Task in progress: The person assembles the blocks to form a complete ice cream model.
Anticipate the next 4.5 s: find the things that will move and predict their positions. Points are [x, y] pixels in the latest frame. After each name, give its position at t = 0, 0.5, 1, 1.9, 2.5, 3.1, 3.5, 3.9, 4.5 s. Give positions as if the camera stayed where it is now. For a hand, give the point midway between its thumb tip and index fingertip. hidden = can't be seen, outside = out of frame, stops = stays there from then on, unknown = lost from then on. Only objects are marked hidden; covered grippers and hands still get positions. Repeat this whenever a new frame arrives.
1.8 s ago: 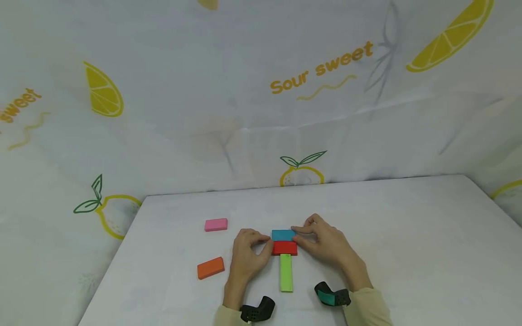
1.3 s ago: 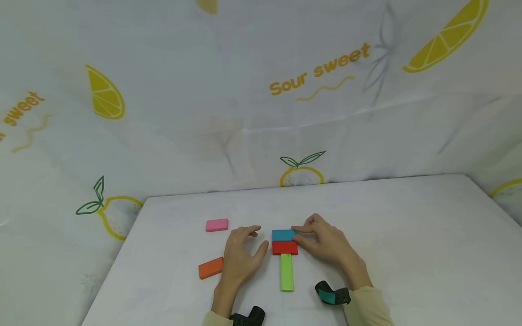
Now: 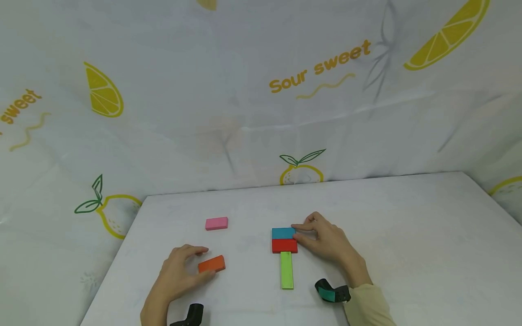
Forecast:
orange block: [211, 265] [212, 264] [216, 260] [231, 250] [242, 245] [249, 241] [253, 238] [256, 233] [260, 226]
left hand: [218, 263] [216, 271] [220, 266] [236, 255] [246, 250] [253, 245] [257, 241] [261, 235] [265, 228]

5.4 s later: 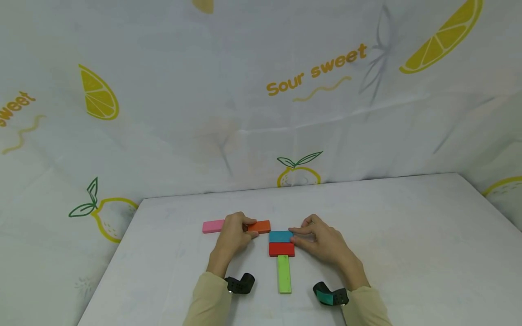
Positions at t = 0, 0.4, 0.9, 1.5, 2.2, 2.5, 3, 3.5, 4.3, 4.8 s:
orange block: [259, 227] [259, 228] [262, 227] [269, 227] [270, 227] [271, 227] [277, 227] stops
left hand: [263, 229] [263, 229] [267, 229] [274, 229] [266, 227] [268, 228] [273, 228] [275, 227] [276, 227] [268, 224]

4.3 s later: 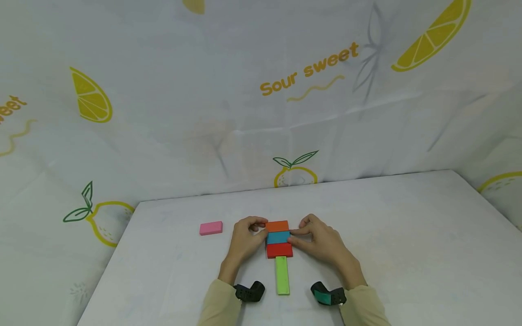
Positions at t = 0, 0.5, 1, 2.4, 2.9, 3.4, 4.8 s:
pink block: [211, 228] [211, 228] [211, 228] [209, 228] [220, 224] [234, 219] [259, 217]
left hand: [273, 228] [266, 224] [240, 224] [207, 230] [218, 227] [232, 222] [258, 219]

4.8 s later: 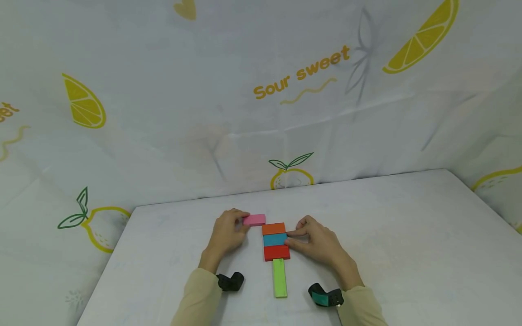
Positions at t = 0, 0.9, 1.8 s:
pink block: [254, 220] [264, 219] [269, 219]
left hand: [255, 222] [264, 221] [266, 221]

